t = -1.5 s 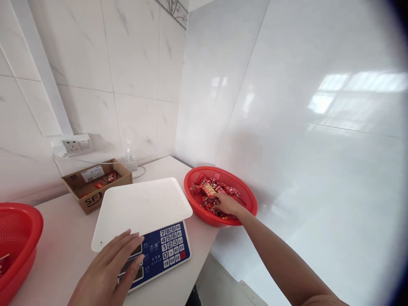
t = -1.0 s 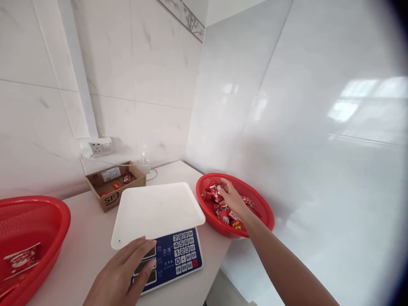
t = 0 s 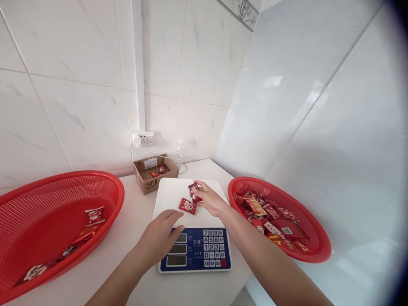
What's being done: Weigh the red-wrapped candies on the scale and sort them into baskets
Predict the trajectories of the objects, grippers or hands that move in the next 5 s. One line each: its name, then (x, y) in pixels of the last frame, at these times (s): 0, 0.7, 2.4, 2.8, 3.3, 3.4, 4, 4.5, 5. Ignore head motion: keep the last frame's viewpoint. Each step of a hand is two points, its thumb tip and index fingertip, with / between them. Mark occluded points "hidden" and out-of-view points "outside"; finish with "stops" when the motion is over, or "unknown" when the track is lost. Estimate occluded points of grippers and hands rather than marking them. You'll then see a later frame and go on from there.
small red candy with white logo: (187, 206) hidden (183, 190) stops
small dark red candy: (194, 191) (204, 200) (197, 192) stops
red and orange candy: hidden hidden hidden (246, 198) (213, 207) (213, 207) (206, 201) stops
left hand: (180, 224)/(184, 215) (192, 208)/(191, 202) (179, 240)/(181, 235) (178, 241)/(182, 235) (178, 241)/(184, 237) (178, 240)/(184, 237) (176, 242)/(183, 237) (177, 241)/(180, 235) (178, 242)/(179, 236)
right hand: (193, 189)/(192, 181) (207, 204)/(201, 205) (240, 204)/(235, 194) (240, 195)/(242, 196) (213, 213)/(206, 202) (213, 214)/(205, 203) (205, 204)/(202, 195) (256, 216)/(251, 205) (265, 222)/(263, 223)

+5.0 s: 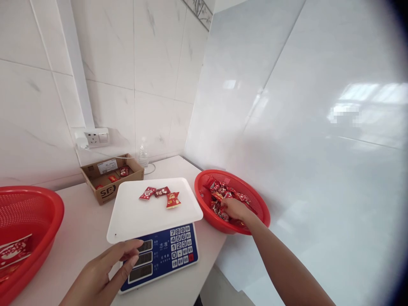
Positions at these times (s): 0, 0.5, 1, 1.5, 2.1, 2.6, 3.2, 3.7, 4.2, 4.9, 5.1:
long red and white candy bar: hidden hidden hidden (215, 194) (217, 175) (145, 196) (129, 208) (141, 217) stops
small dark red candy with white circle: hidden hidden hidden hidden hidden (167, 205) (152, 215) (160, 207) (157, 197) (155, 204) (155, 206)
large dark red packet with white circle: hidden hidden hidden hidden hidden (148, 217) (81, 237) (66, 237) (63, 237) (67, 236) (67, 237)
red packet with white label: hidden hidden hidden hidden (219, 190) (159, 237) (100, 257) (89, 256) stops
left hand: (135, 257)/(139, 249) (134, 258)/(139, 248) (135, 257)/(140, 249) (134, 257)/(139, 248) (136, 256)/(142, 248) (133, 250)/(129, 215) (101, 228)/(110, 219) (88, 227)/(100, 219) (83, 226)/(98, 221) (88, 225)/(98, 214) (88, 227)/(98, 216)
right hand: (226, 210)/(224, 211) (225, 200)/(225, 207) (219, 210)/(211, 201) (222, 198)/(220, 197) (221, 180)/(221, 177) (163, 208)/(165, 201) (147, 216)/(149, 207) (160, 207)/(158, 200) (161, 200)/(157, 194) (158, 209)/(152, 206) (152, 222)/(143, 217)

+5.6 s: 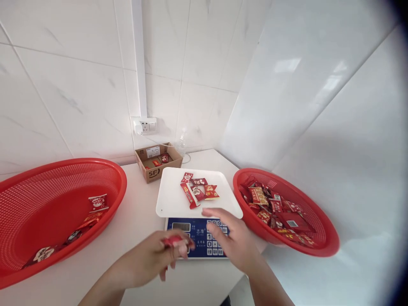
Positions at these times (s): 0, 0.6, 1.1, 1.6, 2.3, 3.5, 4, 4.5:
large dark red packet with white circle: (178, 242) (201, 276) (210, 204) (205, 204) stops
red packet with white label: (168, 243) (189, 280) (158, 232) (160, 228) (137, 208) hidden hidden (145, 218)
left hand: (188, 239)/(192, 247) (201, 290)/(190, 304) (170, 226)/(165, 223) (167, 235)/(166, 225) (143, 207)/(138, 193) unknown
right hand: (207, 223)/(199, 211) (209, 271)/(202, 275) (220, 203)/(217, 201) (210, 208)/(205, 205) (224, 222)/(220, 220) (251, 208)/(244, 203) unknown

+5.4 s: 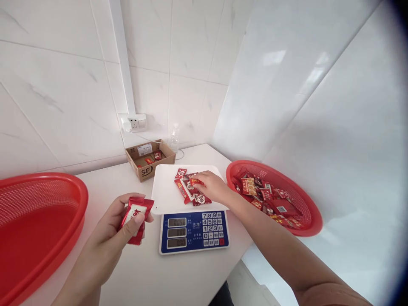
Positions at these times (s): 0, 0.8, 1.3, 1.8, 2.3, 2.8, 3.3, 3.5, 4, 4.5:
small red candy with white logo: (180, 173) (179, 173) (181, 165) (228, 221) (213, 267) (263, 231) (266, 200) (263, 195) stops
red packet with white label: (136, 218) (139, 218) (140, 219) (138, 217) (191, 251) (250, 213) (262, 182) (261, 179) stops
left hand: (142, 206)/(140, 199) (145, 209)/(145, 201) (148, 209)/(147, 202) (146, 207)/(144, 200) (196, 257)/(196, 231) (132, 207)/(121, 192) unknown
right hand: (194, 184)/(190, 178) (183, 169)/(183, 165) (184, 161)/(182, 156) (231, 209)/(230, 207) (217, 254)/(193, 244) (261, 211)/(253, 216) (268, 182)/(267, 191) (262, 178)/(264, 186) stops

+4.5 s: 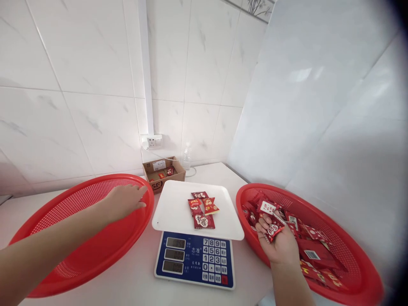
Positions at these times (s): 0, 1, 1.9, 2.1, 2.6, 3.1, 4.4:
small red candy with white logo: (273, 230) (269, 229) (268, 230) (268, 230) (268, 229) (269, 229) (263, 231)
red and orange candy: (210, 205) (210, 205) (211, 206) (210, 205) (155, 189) hidden (133, 213)
red packet with white label: (268, 208) (262, 208) (261, 209) (260, 208) (259, 208) (260, 208) (254, 209)
small red candy with yellow print: (194, 204) (164, 200) hidden hidden hidden hidden hidden
left hand: (146, 199)/(147, 195) (166, 205)/(165, 200) (210, 215)/(214, 199) (208, 210)/(210, 202) (156, 193)/(158, 187) (190, 213)/(194, 205) (118, 241)/(136, 227)

